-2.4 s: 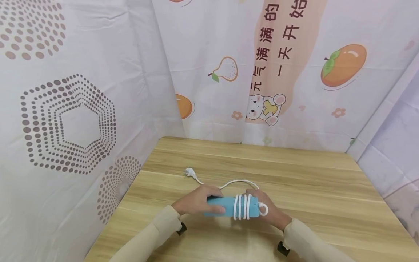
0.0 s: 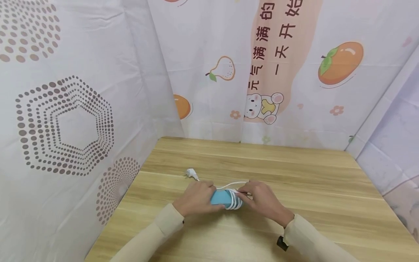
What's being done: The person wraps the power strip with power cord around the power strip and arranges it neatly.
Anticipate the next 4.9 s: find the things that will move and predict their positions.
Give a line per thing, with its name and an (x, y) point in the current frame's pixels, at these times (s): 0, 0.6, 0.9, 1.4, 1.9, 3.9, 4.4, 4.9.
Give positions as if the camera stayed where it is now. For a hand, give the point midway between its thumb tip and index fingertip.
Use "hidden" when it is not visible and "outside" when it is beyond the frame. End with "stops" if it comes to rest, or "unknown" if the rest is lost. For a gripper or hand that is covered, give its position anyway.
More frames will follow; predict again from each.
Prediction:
blue power strip with white cord: (225, 199) (223, 190) (220, 184) (219, 178) (221, 173) (231, 204) (233, 213) (238, 220)
left hand: (217, 204) (215, 196) (212, 190) (211, 185) (214, 180) (224, 206) (224, 216) (230, 223)

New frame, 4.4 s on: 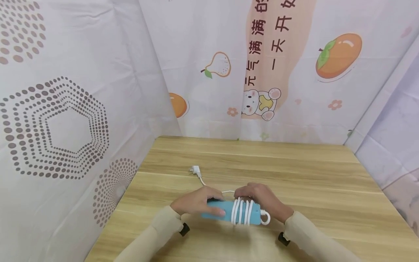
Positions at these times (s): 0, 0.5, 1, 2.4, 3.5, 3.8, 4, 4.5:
blue power strip with white cord: (231, 212) (237, 219) (234, 211) (223, 186) (224, 175) (224, 174) stops
left hand: (223, 215) (229, 222) (225, 217) (216, 194) (217, 185) (218, 182) (218, 182) (220, 179)
right hand: (235, 202) (240, 200) (239, 197) (234, 192) stops

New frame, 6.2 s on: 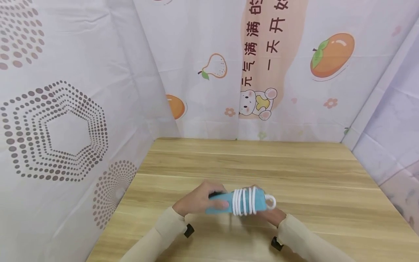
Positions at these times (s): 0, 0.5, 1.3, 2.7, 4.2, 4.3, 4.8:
blue power strip with white cord: (236, 202) (235, 220) (233, 214) (226, 181) (228, 177) (228, 177) (230, 180)
left hand: (227, 205) (225, 223) (221, 217) (217, 191) (222, 179) stops

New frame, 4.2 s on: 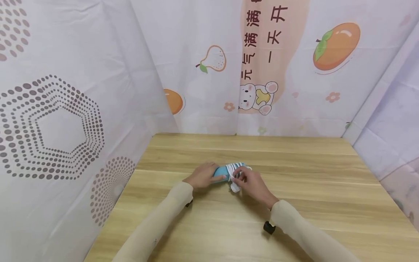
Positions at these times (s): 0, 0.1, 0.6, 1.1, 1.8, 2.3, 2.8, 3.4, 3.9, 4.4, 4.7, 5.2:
blue power strip with white cord: (227, 173) (228, 173) (229, 176) (229, 179) (230, 174) (233, 169) (237, 175) (240, 190) (236, 190) (233, 181) stops
left hand: (221, 175) (221, 174) (220, 176) (217, 174) (215, 171) (219, 168) (227, 182) (228, 198) (229, 196) (226, 182) (225, 184) (226, 187)
right hand: (232, 180) (233, 178) (238, 176) (241, 175) (227, 191) (232, 185) (234, 192) (249, 195) (237, 192) (232, 183) (232, 183) (239, 182)

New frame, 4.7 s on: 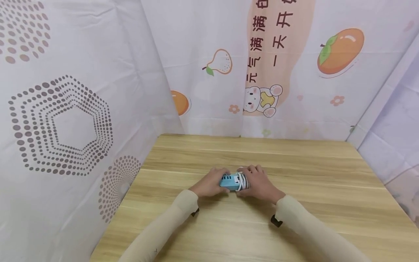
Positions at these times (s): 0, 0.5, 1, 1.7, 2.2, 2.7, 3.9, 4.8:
blue power strip with white cord: (237, 181) (239, 183) (240, 186) (240, 187) (242, 187) (241, 189) (239, 193) (240, 195)
right hand: (236, 184) (243, 183) (244, 185) (244, 187) (247, 185) (245, 184) (242, 193) (241, 196)

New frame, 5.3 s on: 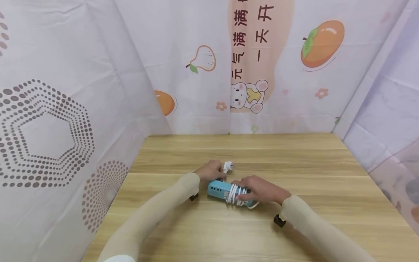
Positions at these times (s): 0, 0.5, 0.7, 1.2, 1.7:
left hand: (221, 179) (217, 180) (218, 179) (213, 175) (210, 177)
right hand: (232, 194) (234, 188) (234, 184) (235, 183) (231, 189)

